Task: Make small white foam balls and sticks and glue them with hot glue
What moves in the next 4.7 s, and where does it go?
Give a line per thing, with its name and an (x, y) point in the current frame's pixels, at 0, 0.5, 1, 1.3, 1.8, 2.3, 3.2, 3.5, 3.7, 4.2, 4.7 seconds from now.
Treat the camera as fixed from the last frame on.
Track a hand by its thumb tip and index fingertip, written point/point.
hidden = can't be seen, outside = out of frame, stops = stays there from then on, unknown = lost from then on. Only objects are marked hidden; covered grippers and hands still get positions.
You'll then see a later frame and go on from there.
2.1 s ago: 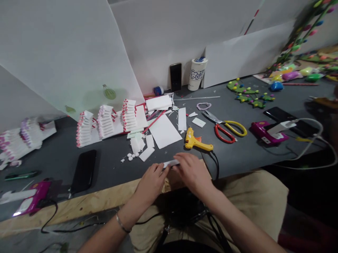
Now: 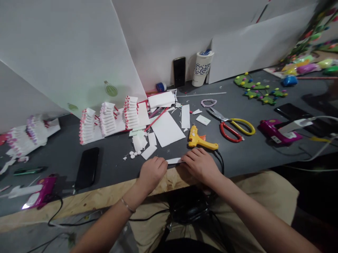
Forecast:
left hand: (166, 165)/(166, 166) (169, 164)/(168, 164) (159, 166)/(160, 167) (157, 167)/(157, 168) (155, 167)/(155, 169) (155, 168)/(154, 170) (155, 168)/(158, 167) (153, 169)/(165, 165) (153, 169)/(165, 166) (164, 172)/(169, 164) (180, 177)/(183, 167)
right hand: (182, 162)/(184, 163) (184, 160)/(183, 162) (188, 162)/(187, 163) (189, 163)/(187, 163) (191, 162)/(190, 163) (191, 160)/(192, 163) (191, 159)/(191, 160) (190, 162)/(181, 163) (190, 163)/(181, 164) stops

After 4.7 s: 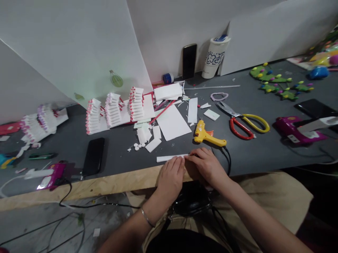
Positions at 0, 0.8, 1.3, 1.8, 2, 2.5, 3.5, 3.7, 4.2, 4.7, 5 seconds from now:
left hand: (182, 171)/(186, 161) (168, 158)/(166, 162) (158, 158)/(158, 160) (175, 167)/(181, 159) (173, 166)/(180, 159) (173, 159)/(176, 159) (168, 155)/(171, 158) (167, 153)/(170, 157) (167, 155)/(170, 157) (166, 158)/(168, 158) (166, 157)/(167, 156)
right hand: (192, 160)/(184, 158) (193, 160)/(184, 158) (193, 159)/(184, 158) (191, 159)/(184, 158) (198, 155)/(190, 153) (186, 156)/(183, 157) (180, 150)/(182, 154) (180, 150)/(181, 153) (180, 150)/(180, 154) (183, 154)/(182, 157) (185, 155)/(184, 156)

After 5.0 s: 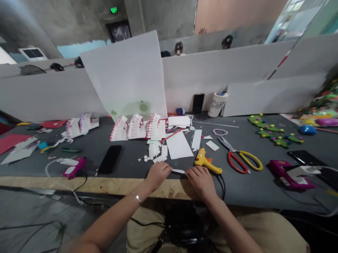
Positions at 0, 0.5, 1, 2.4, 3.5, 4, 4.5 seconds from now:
right hand: (187, 173)/(186, 174) (191, 173)/(190, 175) (195, 176)/(192, 175) (197, 172)/(197, 176) (192, 173)/(192, 175) stops

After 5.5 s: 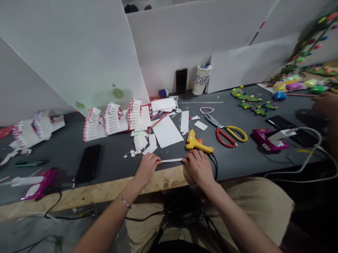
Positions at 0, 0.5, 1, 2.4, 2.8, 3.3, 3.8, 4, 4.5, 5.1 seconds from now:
narrow white folded strip: (172, 160) (171, 159) (171, 159) (180, 143) (187, 138) (192, 133) (191, 126) (196, 128) stops
left hand: (161, 161)/(160, 164) (160, 160)/(159, 163) (159, 163)/(160, 164) (171, 146)/(171, 149) (179, 141)/(179, 148) (186, 133)/(183, 142) (187, 129)/(185, 138) (192, 132)/(189, 142) (199, 137)/(194, 148) (192, 130)/(194, 141)
right hand: (183, 159)/(186, 159) (183, 155)/(187, 159) (183, 157)/(184, 160) (197, 140)/(194, 143) (200, 136)/(198, 138) (202, 131)/(199, 134) (200, 122)/(193, 126) (195, 127)/(192, 134) (199, 121)/(199, 130) (196, 127)/(194, 134)

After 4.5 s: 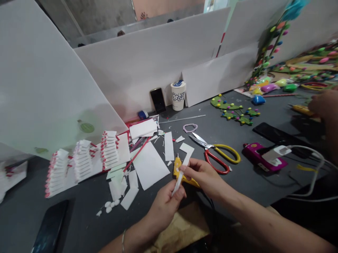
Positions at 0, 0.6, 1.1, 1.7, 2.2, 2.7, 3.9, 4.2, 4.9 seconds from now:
narrow white folded strip: (182, 173) (182, 169) (185, 165) (190, 164) (194, 167) (195, 170) (163, 218) (162, 218) (157, 207)
left hand: (185, 187)/(182, 198) (174, 178)/(182, 188) (178, 180)/(181, 186) (169, 182)/(169, 177) (167, 182)/(168, 182) (171, 182)/(170, 179) (151, 224)/(156, 214) (151, 222)/(156, 218) (142, 212)/(147, 212)
right hand: (179, 167)/(184, 173) (178, 175)/(178, 180) (180, 173)/(178, 175) (183, 169)/(179, 170) (181, 175)/(178, 175) (179, 179)/(179, 176) (169, 223)/(170, 214) (170, 220)/(168, 213) (170, 205)/(166, 206)

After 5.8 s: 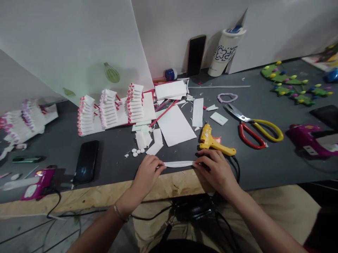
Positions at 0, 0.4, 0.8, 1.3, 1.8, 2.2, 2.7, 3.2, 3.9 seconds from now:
left hand: (165, 166)/(164, 168) (164, 164)/(162, 169) (164, 163)/(164, 166) (168, 169)/(183, 165) (170, 170)/(181, 166) (172, 169)/(183, 164) (161, 168)/(163, 166) (161, 165)/(157, 167) (195, 196)/(184, 166)
right hand: (196, 163)/(195, 164) (197, 162)/(197, 165) (197, 161)/(198, 165) (196, 159)/(198, 163) (179, 191)/(181, 168) (185, 184)/(187, 164) (184, 182)/(183, 165) stops

